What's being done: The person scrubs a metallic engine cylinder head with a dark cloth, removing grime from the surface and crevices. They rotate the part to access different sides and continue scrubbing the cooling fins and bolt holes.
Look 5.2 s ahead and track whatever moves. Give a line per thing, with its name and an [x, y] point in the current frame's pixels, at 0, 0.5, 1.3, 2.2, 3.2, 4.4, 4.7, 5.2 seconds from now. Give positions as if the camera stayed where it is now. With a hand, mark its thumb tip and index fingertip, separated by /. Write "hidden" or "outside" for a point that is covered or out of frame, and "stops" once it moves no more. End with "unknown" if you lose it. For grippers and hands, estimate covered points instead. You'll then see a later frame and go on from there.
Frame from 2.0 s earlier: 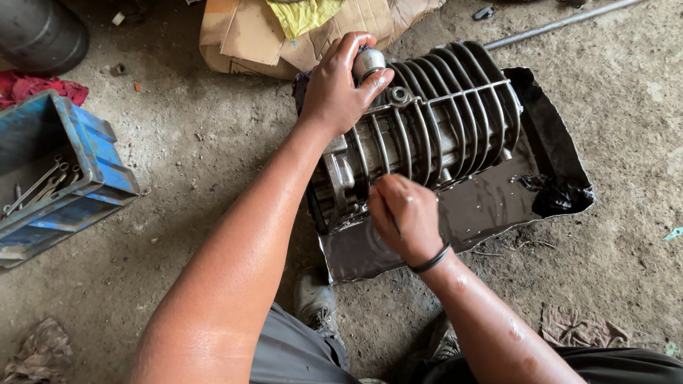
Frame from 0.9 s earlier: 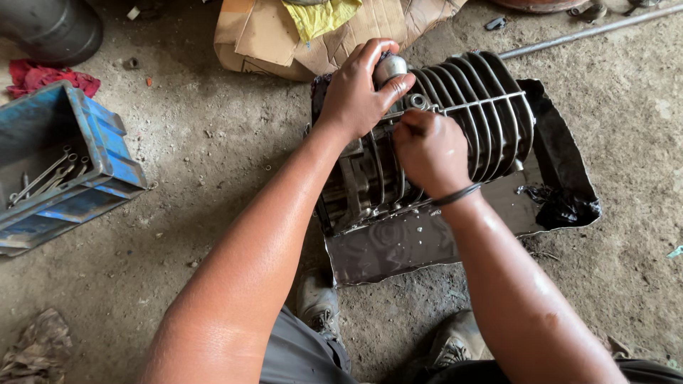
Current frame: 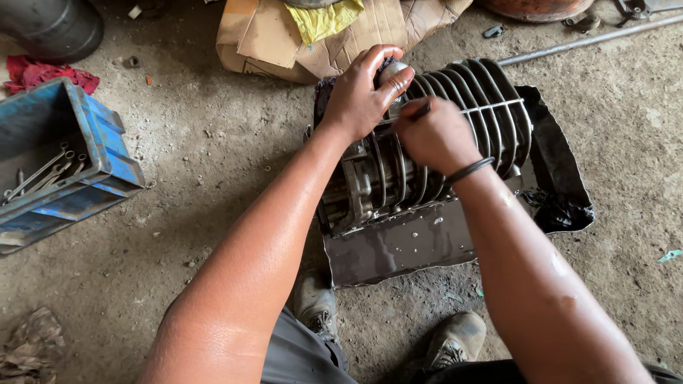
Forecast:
thin black-handled cleaning brush: [417, 113] [413, 119] [419, 124] [400, 148] [420, 109] [403, 100] [398, 99] [387, 106]
left hand: [413, 72]/[399, 52] [409, 65]/[402, 55] [409, 65]/[399, 52] [407, 64]/[397, 53] [399, 55]/[400, 52] [386, 45]/[396, 44] [387, 45]/[397, 45] [385, 39]/[396, 40]
right hand: [389, 127]/[393, 130] [390, 130]/[394, 127] [397, 127]/[399, 127] [396, 141]/[399, 150] [391, 118]/[394, 118] [388, 113]/[399, 130] [383, 111]/[405, 119] [381, 110]/[398, 121]

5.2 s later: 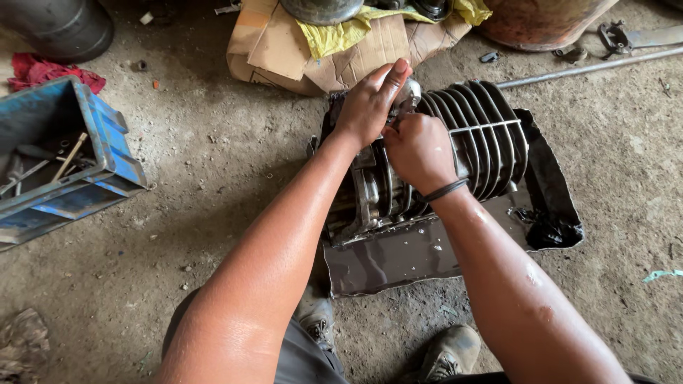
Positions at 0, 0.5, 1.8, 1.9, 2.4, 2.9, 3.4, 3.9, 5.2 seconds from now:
thin black-handled cleaning brush: [396, 126] [430, 132] [410, 174] [408, 178] [415, 165] [415, 164] [469, 169] [458, 165] [447, 143]
left hand: [399, 66]/[405, 67] [400, 71]/[402, 68] [409, 76]/[407, 72] [410, 75]/[407, 72] [410, 76]/[409, 73] [413, 77]/[408, 72] [419, 86]/[405, 73] stops
right hand: [390, 130]/[405, 140] [399, 138]/[408, 143] [398, 147]/[403, 159] [397, 147]/[402, 162] [398, 146]/[401, 156] [395, 147]/[399, 157] [447, 154]/[434, 166] [430, 159]/[435, 169] [421, 148]/[426, 151]

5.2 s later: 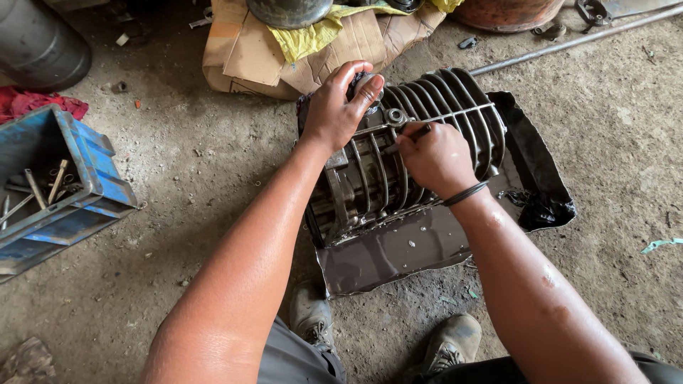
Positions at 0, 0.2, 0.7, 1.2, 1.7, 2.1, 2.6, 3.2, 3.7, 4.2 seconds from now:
thin black-handled cleaning brush: [418, 133] [420, 137] [419, 155] [420, 166] [410, 145] [401, 129] [413, 122] [409, 130] [403, 126] [411, 121]
right hand: [393, 141]/[399, 143] [390, 147]/[391, 148] [395, 155]/[398, 157] [396, 158]/[403, 165] [394, 140]/[400, 145] [386, 131]/[388, 133] [390, 124]/[396, 125] [390, 133]/[394, 135] [384, 130]/[390, 134] [389, 124]/[397, 124]

